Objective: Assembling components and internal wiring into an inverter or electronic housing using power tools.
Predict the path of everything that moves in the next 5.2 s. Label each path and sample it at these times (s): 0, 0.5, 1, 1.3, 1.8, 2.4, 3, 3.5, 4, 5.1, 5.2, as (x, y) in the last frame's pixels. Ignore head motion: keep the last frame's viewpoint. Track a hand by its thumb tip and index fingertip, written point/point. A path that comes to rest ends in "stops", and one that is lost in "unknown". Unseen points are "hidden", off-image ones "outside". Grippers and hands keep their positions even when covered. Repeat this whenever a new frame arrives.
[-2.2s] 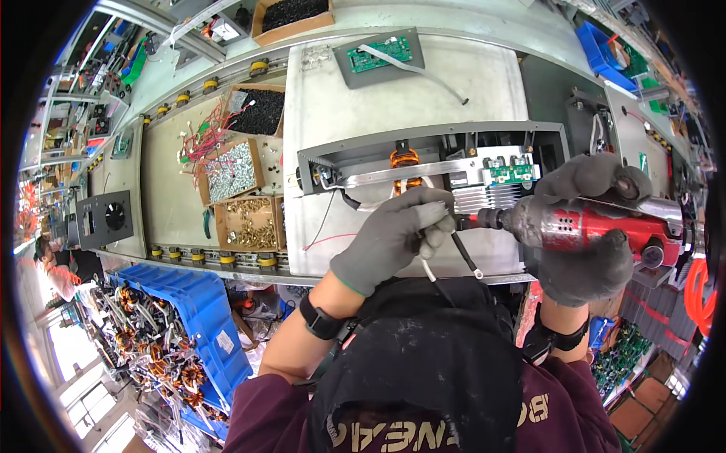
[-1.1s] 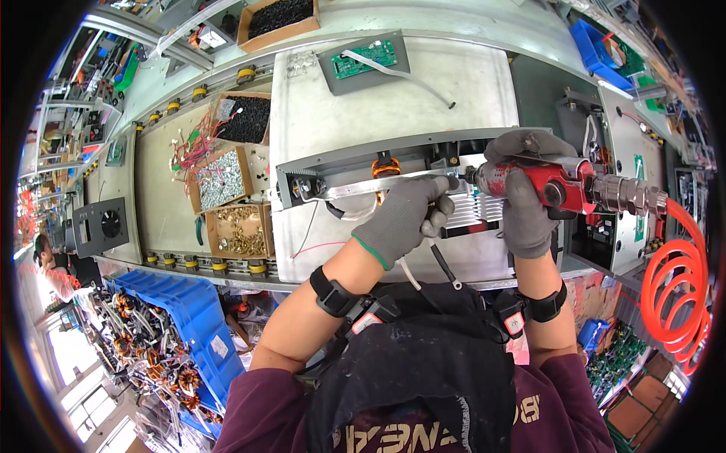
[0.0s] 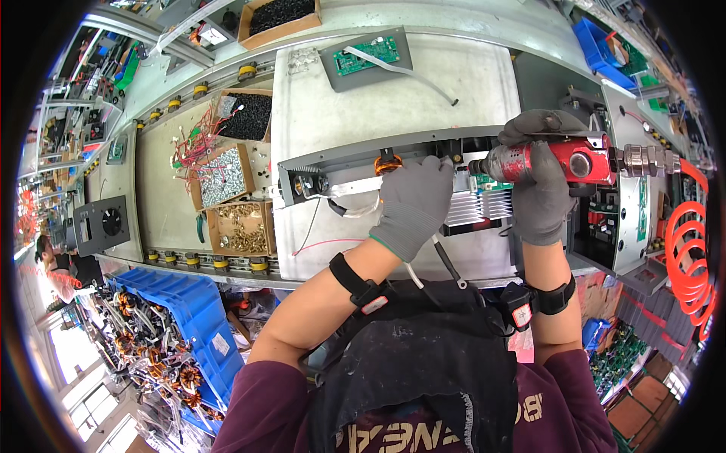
red pneumatic screwdriver: (558, 163) (547, 158) (530, 157) (535, 156) (579, 264) (585, 301) (589, 303) (606, 274) (591, 220) (571, 193) (572, 195)
black-sleeved cable with ring terminal: (447, 260) (447, 260) (447, 260) (447, 260) (447, 260) (447, 260) (447, 258) (464, 200) (482, 196) stops
left hand: (442, 180)/(440, 167) (445, 178)/(440, 169) (445, 175)/(441, 170) (425, 183)/(436, 169) (430, 186)/(443, 203) (449, 200)/(452, 228) (443, 262)/(438, 237) (465, 217)/(443, 222) (480, 205)/(450, 217) (465, 216)/(463, 206) (466, 215)/(465, 205)
right hand: (535, 146)/(546, 117) (507, 141)/(523, 109) (477, 152)/(484, 124) (493, 148)/(504, 121) (585, 261)/(610, 202) (580, 303)/(606, 236) (600, 308)/(607, 262) (614, 270)/(626, 229) (570, 196)/(590, 171) (523, 172)/(540, 152) (524, 173)/(544, 153)

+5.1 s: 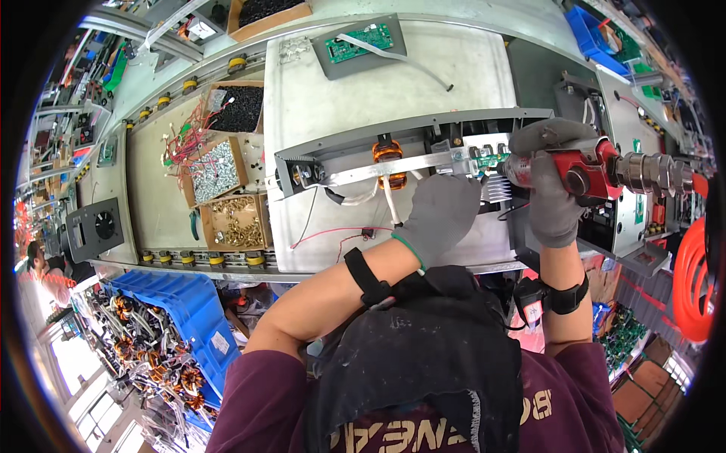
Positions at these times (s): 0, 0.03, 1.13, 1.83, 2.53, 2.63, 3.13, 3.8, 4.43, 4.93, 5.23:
red pneumatic screwdriver: (573, 172) (574, 174) (591, 306) (597, 296) (636, 275) (630, 261) (609, 186) (593, 171) (621, 187) (638, 180) (651, 169)
left hand: (464, 200)/(462, 190) (465, 199)/(463, 189) (447, 186)/(458, 209) (432, 263)/(430, 254) (480, 198)/(472, 195) (481, 196)/(472, 194) (476, 202)/(485, 181) (472, 209)/(486, 189) (256, 182)/(256, 178) (296, 176)/(281, 167) (294, 177)/(294, 168)
right hand: (524, 152)/(541, 131) (525, 153)/(545, 133) (599, 328)/(628, 261) (621, 306)/(627, 251) (650, 287)/(657, 242) (643, 268)/(654, 227) (599, 162)/(614, 142) (578, 155)/(587, 125) (602, 168)/(597, 150) (619, 163)/(613, 150) (630, 157)/(630, 146)

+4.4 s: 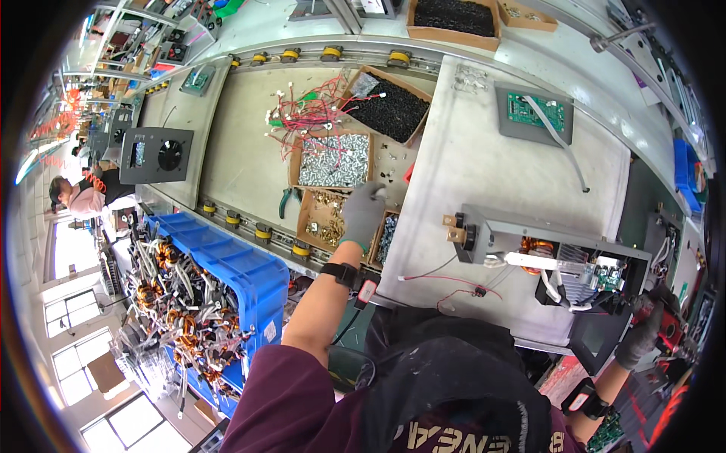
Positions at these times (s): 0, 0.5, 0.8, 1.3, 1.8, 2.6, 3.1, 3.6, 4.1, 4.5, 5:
red pneumatic screwdriver: (662, 325) (674, 323) (685, 316) (677, 318) (671, 315) (583, 410) (583, 423) (612, 391) (629, 352) (610, 291) (589, 298)
thin red wire: (437, 277) (437, 277) (437, 277) (437, 277) (437, 277) (437, 277) (437, 277) (437, 277) (505, 267) (509, 260) (507, 260)
left hand: (381, 193)/(381, 187) (425, 205)/(412, 189) (425, 206)/(427, 197) (438, 124)/(440, 120) (433, 105)/(429, 98) (488, 316)/(479, 301) (498, 322)/(495, 313) (493, 296)/(496, 288) (500, 286)/(499, 284) (504, 277)/(502, 277) (502, 275)/(497, 273)
right hand: (658, 307)/(661, 290) (669, 306)/(669, 292) (676, 301)/(679, 290) (668, 307)/(675, 293) (663, 296)/(671, 285) (579, 422)/(608, 373) (557, 439)/(597, 392) (614, 398)/(638, 354) (634, 355)/(652, 315) (591, 270)/(606, 242) (542, 275)/(560, 269)

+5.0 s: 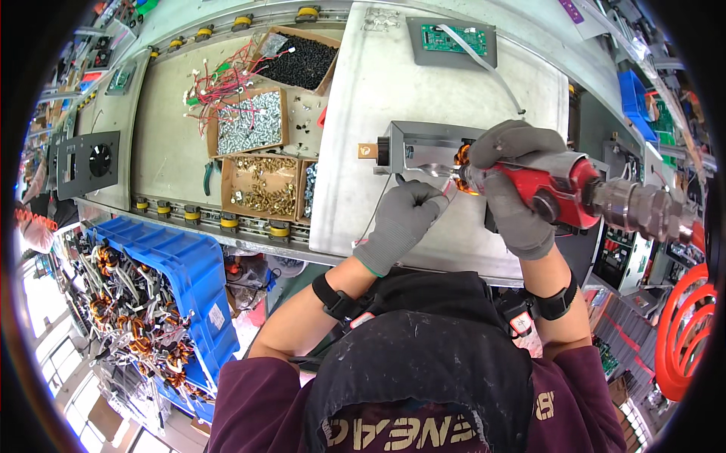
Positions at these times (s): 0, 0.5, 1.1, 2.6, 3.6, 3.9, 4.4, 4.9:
red pneumatic screwdriver: (550, 187) (619, 342) (538, 323) hidden hidden hidden hidden hidden
long-shaft pneumatic socket driver: hidden hidden hidden hidden (571, 167) (571, 170) (668, 133) hidden
gray inverter housing: (465, 162) (465, 162) (465, 162) (500, 184) (485, 188) (486, 188) (504, 185) (504, 193)
thin red wire: (446, 187) (448, 192) (426, 201) (453, 182) stops
left hand: (442, 202)/(436, 202) (434, 193)/(435, 192) (399, 215)/(393, 216) (423, 199)/(384, 112) (404, 179)/(390, 115) (401, 182)/(389, 120) (407, 176)/(398, 119) (402, 187)/(395, 129)
right hand: (482, 171)/(502, 154) (592, 336)/(605, 315) (531, 323)/(546, 320) unknown

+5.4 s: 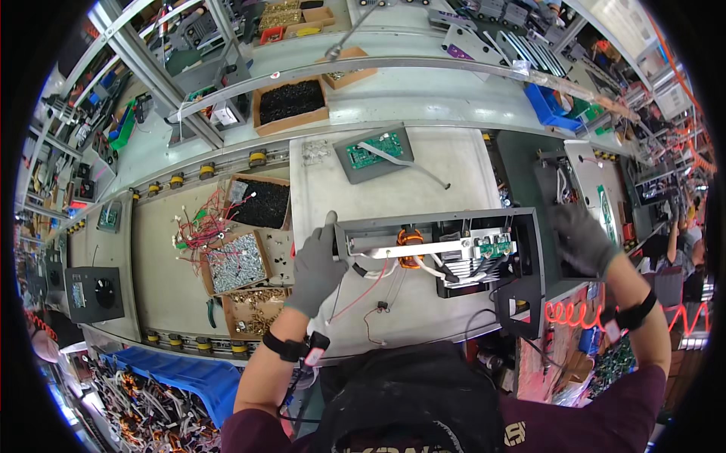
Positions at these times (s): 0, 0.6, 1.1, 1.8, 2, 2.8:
gray inverter housing: (442, 249) (439, 252) (432, 287) (400, 264) (413, 274) (401, 266)
left hand: (348, 261)/(331, 214) (350, 202)/(344, 166) (386, 185)/(387, 162) (335, 252)/(332, 226) (352, 278)/(344, 252) (327, 286)/(318, 276)
right hand: (562, 237)/(550, 213) (537, 334)/(532, 330) (519, 359)/(524, 354) (480, 339)/(479, 334) (499, 320)/(492, 316) (342, 226)/(337, 224)

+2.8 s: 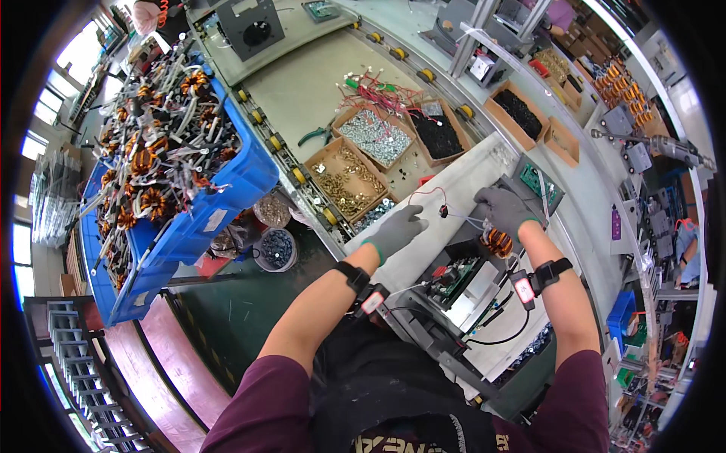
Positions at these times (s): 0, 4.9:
gray inverter housing: (476, 272) (468, 359)
left hand: (423, 222)/(420, 213) (516, 17)/outside
right hand: (482, 205)/(478, 201) (650, 301)/(649, 259)

